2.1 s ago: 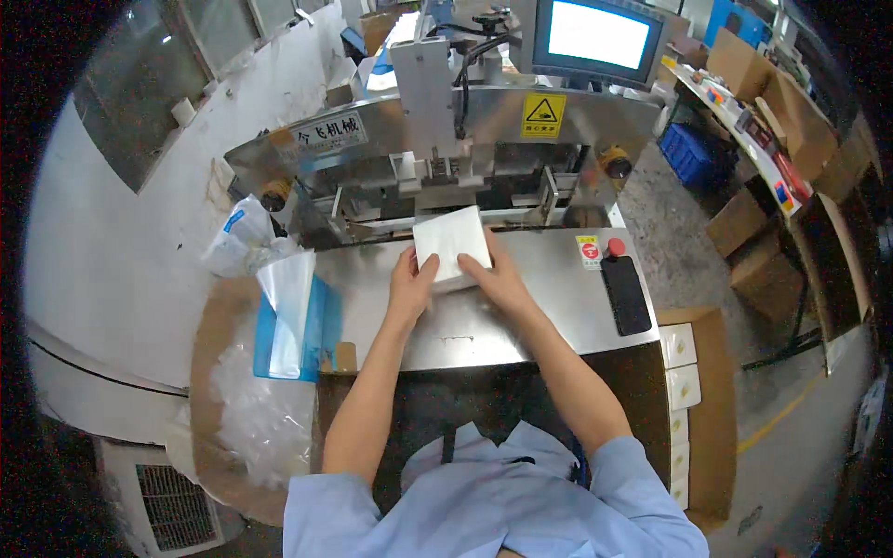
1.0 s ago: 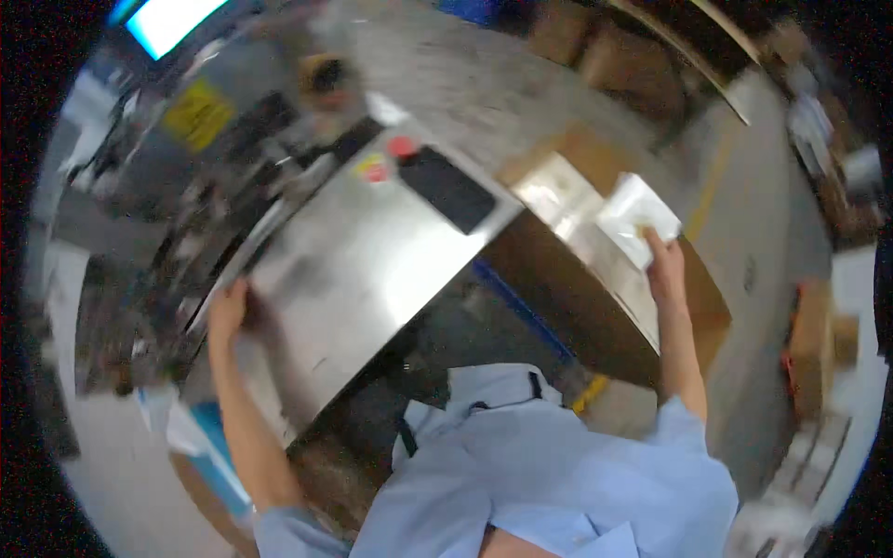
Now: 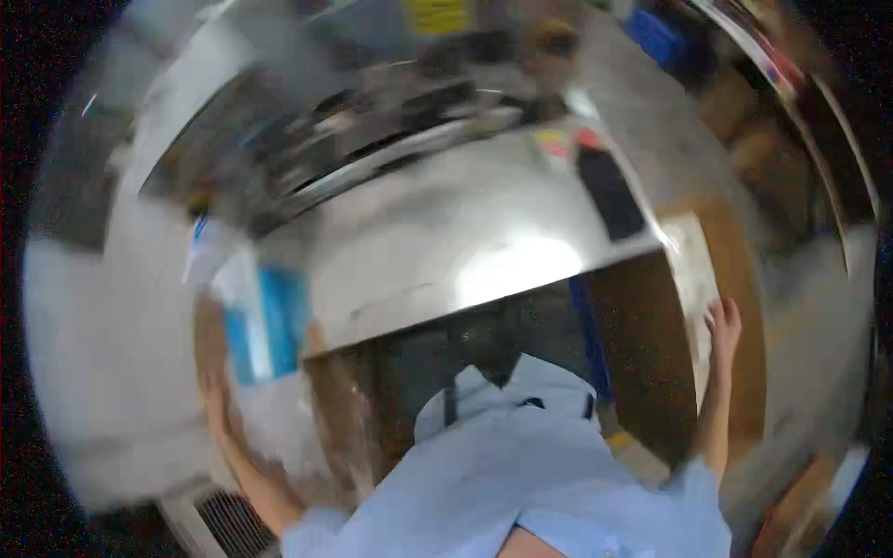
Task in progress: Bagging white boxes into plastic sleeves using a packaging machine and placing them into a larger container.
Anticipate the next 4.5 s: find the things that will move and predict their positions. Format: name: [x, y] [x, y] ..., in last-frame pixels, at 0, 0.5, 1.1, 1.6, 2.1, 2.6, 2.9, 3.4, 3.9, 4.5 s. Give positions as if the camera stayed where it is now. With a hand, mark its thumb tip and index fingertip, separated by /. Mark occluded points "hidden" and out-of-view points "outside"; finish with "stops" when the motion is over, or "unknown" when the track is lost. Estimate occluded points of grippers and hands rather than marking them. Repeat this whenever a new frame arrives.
clear plastic sleeve: hidden [257, 308] [283, 345] [441, 366] [462, 345] [476, 383] [425, 283] [393, 187] [394, 198] [390, 190]
left hand: [219, 375]/[223, 370] [224, 289]/[221, 288] [292, 297]/[289, 283] [438, 355]/[442, 355] [456, 353]/[454, 322] [433, 379]/[425, 372] [386, 266]/[380, 270] [358, 154]/[354, 152] [448, 269]/[404, 238] [443, 266]/[407, 242]
right hand: [722, 304]/[726, 296] [689, 247]/[692, 229] [549, 274]/[567, 208] [474, 356]/[463, 350] [487, 362]/[486, 349] [525, 365]/[529, 356] [469, 250]/[472, 241] [417, 114]/[420, 111] [401, 160]/[391, 133] [393, 147]/[384, 123]

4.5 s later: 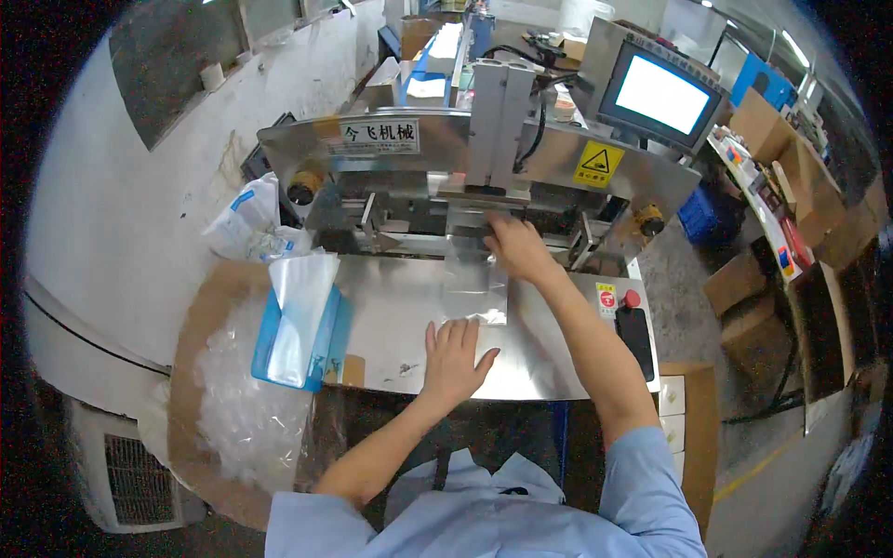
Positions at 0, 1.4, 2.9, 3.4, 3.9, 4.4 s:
white box with gold logo: hidden [474, 272] [708, 438] [646, 493] hidden hidden
left hand: [499, 353]/[477, 323] [456, 278]/[432, 261] [443, 253]/[431, 252] [418, 285]/[419, 269] [216, 366]/[215, 348] [281, 283]/[272, 277]
right hand: [495, 242]/[495, 219] [514, 286]/[524, 269] [705, 450]/[702, 442] [652, 508]/[638, 510] [655, 474]/[660, 467] [642, 403]/[645, 388]

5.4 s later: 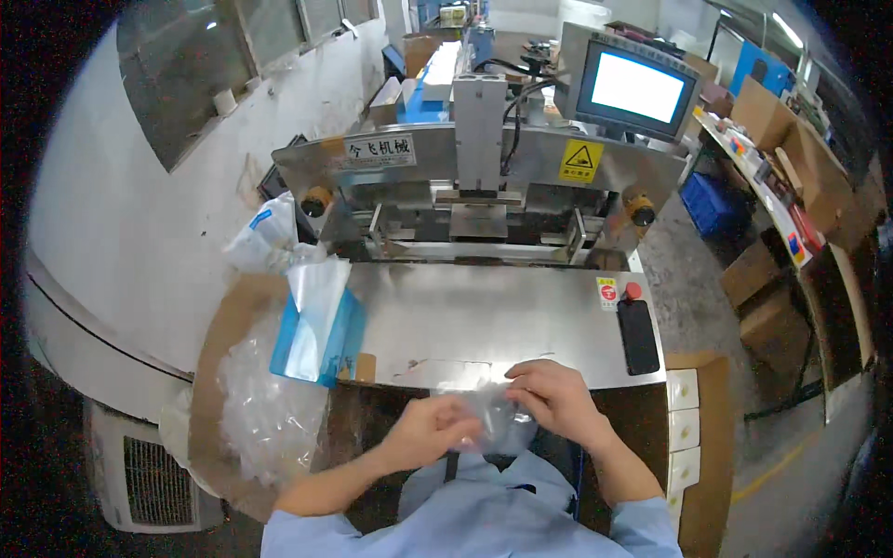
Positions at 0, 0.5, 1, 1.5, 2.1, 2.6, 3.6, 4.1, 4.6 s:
clear plastic sleeve: [495, 418] [501, 408] [492, 375] [467, 275] [476, 284] [476, 281] [482, 279] hidden hidden
left hand: [480, 423]/[477, 422] [495, 412]/[496, 398] [461, 354]/[453, 352] [451, 233]/[446, 234] [488, 348]/[473, 319] [492, 350]/[474, 321] [475, 336]/[439, 304] [465, 328]/[431, 300] [467, 272]/[449, 268]
right hand: [515, 397]/[520, 390] [519, 413]/[523, 405] [531, 357]/[534, 353] [514, 239]/[514, 238] [487, 250]/[491, 229] [487, 248]/[494, 234] [499, 230]/[508, 229] [520, 287]/[525, 273] [495, 276]/[501, 260]

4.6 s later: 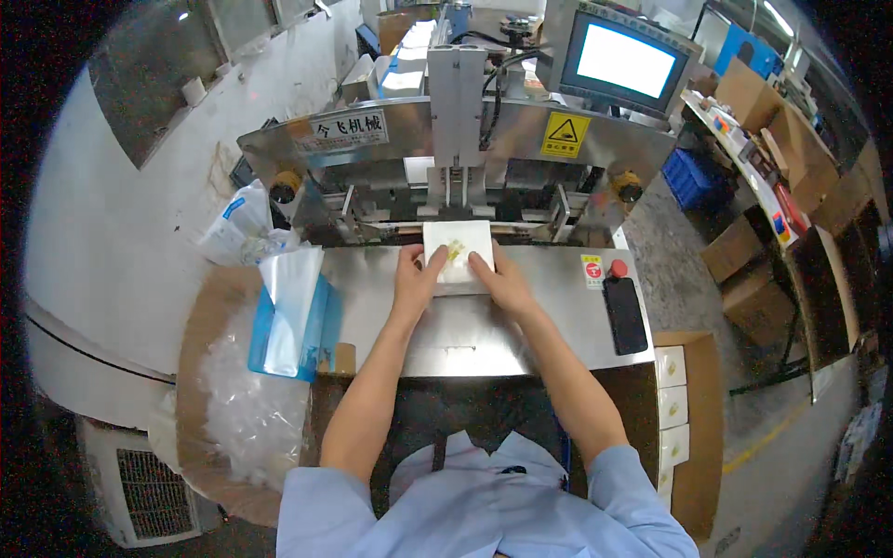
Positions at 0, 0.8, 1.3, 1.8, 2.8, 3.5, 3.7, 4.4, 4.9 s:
white box with gold logo: [458, 255] [705, 393] [639, 489] [647, 486] [670, 477] stops
clear plastic sleeve: hidden hidden hidden hidden [466, 378] [482, 382] [490, 417] [466, 339] [442, 273]
left hand: [447, 253]/[427, 249] [391, 214]/[400, 216] [323, 243]/[327, 233] [259, 312]/[257, 306] [459, 380]/[459, 367] [469, 398]/[474, 383] [469, 437]/[469, 427] [433, 332]/[434, 324] [433, 217]/[426, 226]
right hand: [477, 257]/[482, 239] [696, 424]/[728, 399] [636, 497]/[639, 495] [682, 423]/[687, 411] [486, 367]/[492, 363] [507, 401]/[513, 393] [522, 436]/[523, 430] [514, 336]/[516, 337] [491, 230]/[494, 233]

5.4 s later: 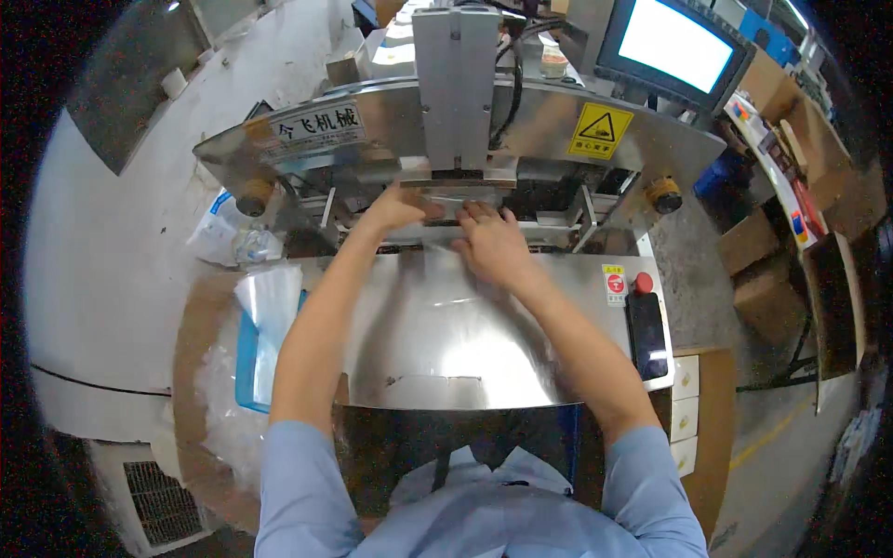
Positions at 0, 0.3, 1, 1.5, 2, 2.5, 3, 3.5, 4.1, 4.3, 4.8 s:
white box with gold logo: hidden hidden hidden hidden [453, 260] [453, 260] [458, 267] [506, 355] [515, 366] [517, 363] [521, 360]
left hand: [447, 209]/[448, 184] [468, 279]/[451, 246] [490, 351]/[469, 323] [472, 351]/[443, 319] [458, 346]/[421, 315] [453, 342]/[421, 309] [430, 270]/[428, 266] [470, 257]/[458, 238] [531, 308]/[529, 306] [437, 309]/[441, 307] [203, 412]/[191, 401]
right hand: [464, 239]/[467, 209] [469, 241]/[471, 214] [469, 227]/[474, 206] [476, 220]/[475, 211] [499, 263]/[504, 230] [532, 352]/[532, 327] [486, 275]/[497, 260] [536, 365]/[548, 307] [541, 375]/[551, 312] [545, 376]/[553, 313] [548, 371]/[556, 314]

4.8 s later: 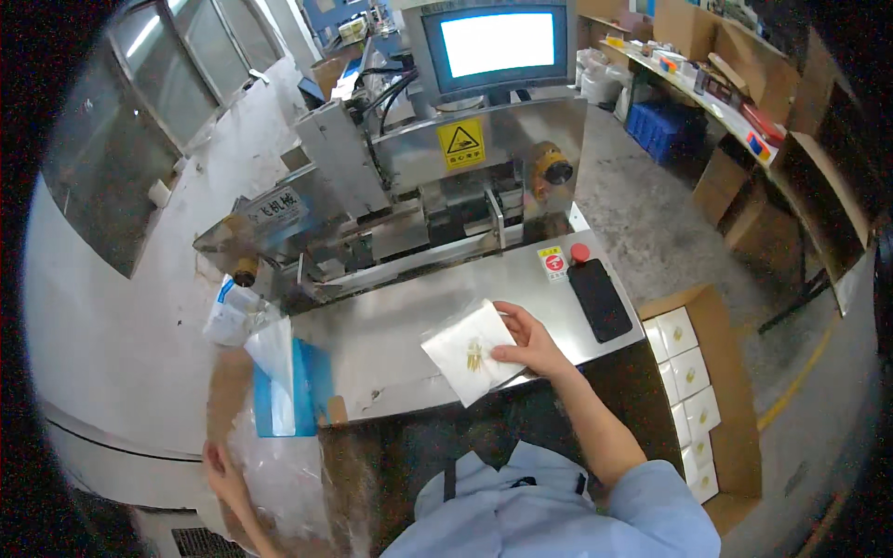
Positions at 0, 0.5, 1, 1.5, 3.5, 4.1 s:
white box with gold logo: [474, 353] [516, 399] [738, 399] [718, 441] [704, 457] [701, 440]
left hand: [232, 461]/[222, 455] [506, 406]/[474, 350] [454, 353]/[440, 324] unknown
right hand: [497, 355]/[498, 306] [537, 402]/[539, 341] [745, 397]/[759, 381] [716, 437]/[744, 407] [713, 451]/[721, 440] [702, 454]/[695, 465]

